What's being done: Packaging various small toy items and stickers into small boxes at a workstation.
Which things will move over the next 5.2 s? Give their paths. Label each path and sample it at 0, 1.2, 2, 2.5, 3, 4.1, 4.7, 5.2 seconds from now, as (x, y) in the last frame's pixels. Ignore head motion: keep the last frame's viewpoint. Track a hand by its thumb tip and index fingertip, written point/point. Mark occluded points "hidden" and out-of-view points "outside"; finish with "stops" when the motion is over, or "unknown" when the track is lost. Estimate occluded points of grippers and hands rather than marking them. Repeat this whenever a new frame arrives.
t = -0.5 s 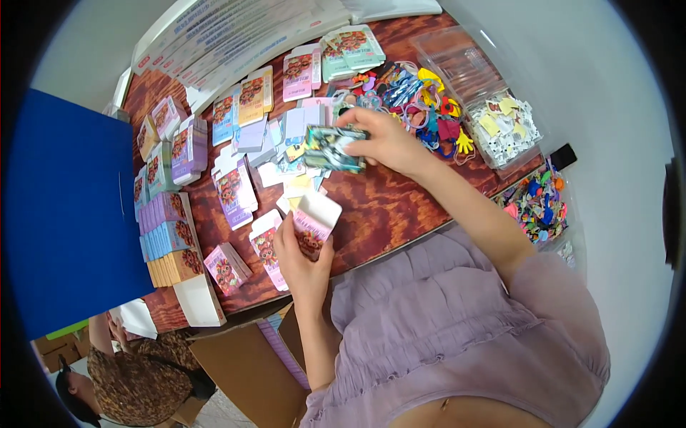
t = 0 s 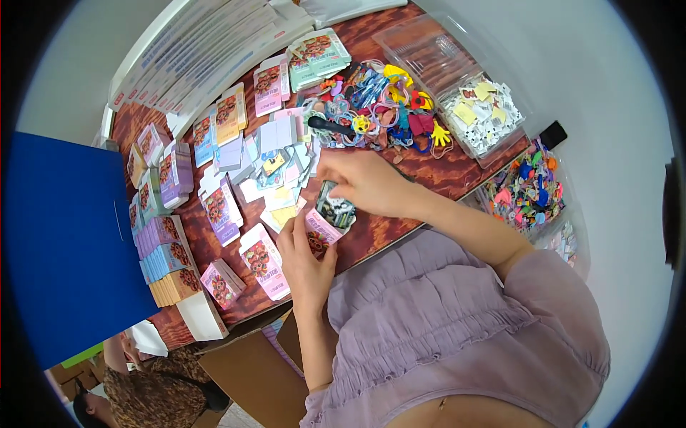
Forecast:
open pink printed box: (322, 231) (312, 226) (323, 219) (322, 233) (323, 237) (332, 240) (333, 240) (325, 224)
dark green foil packet: (336, 208) (315, 223) (325, 212) (324, 218) (323, 225) hidden hidden hidden
blue toy packet with round disc: (368, 86) (361, 95) (358, 106) (338, 205) (348, 216) (347, 230) (344, 231) (333, 215)
left hand: (330, 245)/(302, 213) (332, 243)/(296, 212) (337, 236)/(302, 209) (340, 240)/(304, 216) (342, 245)/(307, 217) (338, 255)/(315, 219) (347, 256)/(318, 220) (341, 236)/(306, 212)
right hand: (336, 193)/(323, 176) (357, 89)/(354, 81) (366, 74)/(363, 66) (343, 194)/(342, 186) (356, 202)/(353, 193) (340, 209)/(335, 204) (345, 218)/(343, 211) (332, 218)/(332, 214)

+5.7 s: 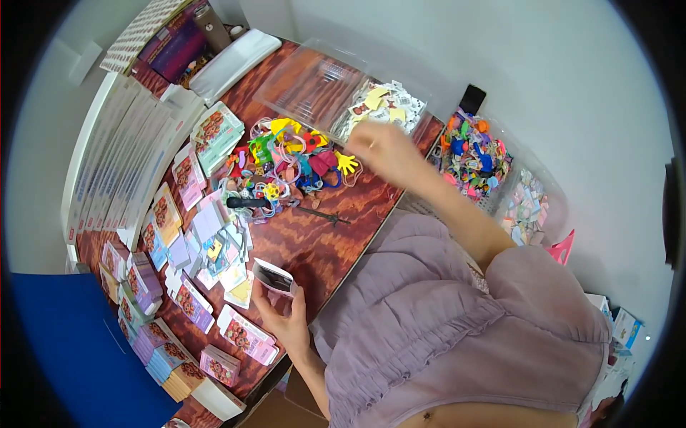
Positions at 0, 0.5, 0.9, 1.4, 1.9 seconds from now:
open pink printed box: (273, 282) (284, 275) stops
yellow-backed sticker: (369, 124) (369, 124) (374, 109) (376, 117) (396, 117)
right hand: (350, 155)/(352, 154) (381, 118)/(385, 116) (382, 104)/(382, 104) (383, 110)/(383, 111) (391, 105)/(389, 108)

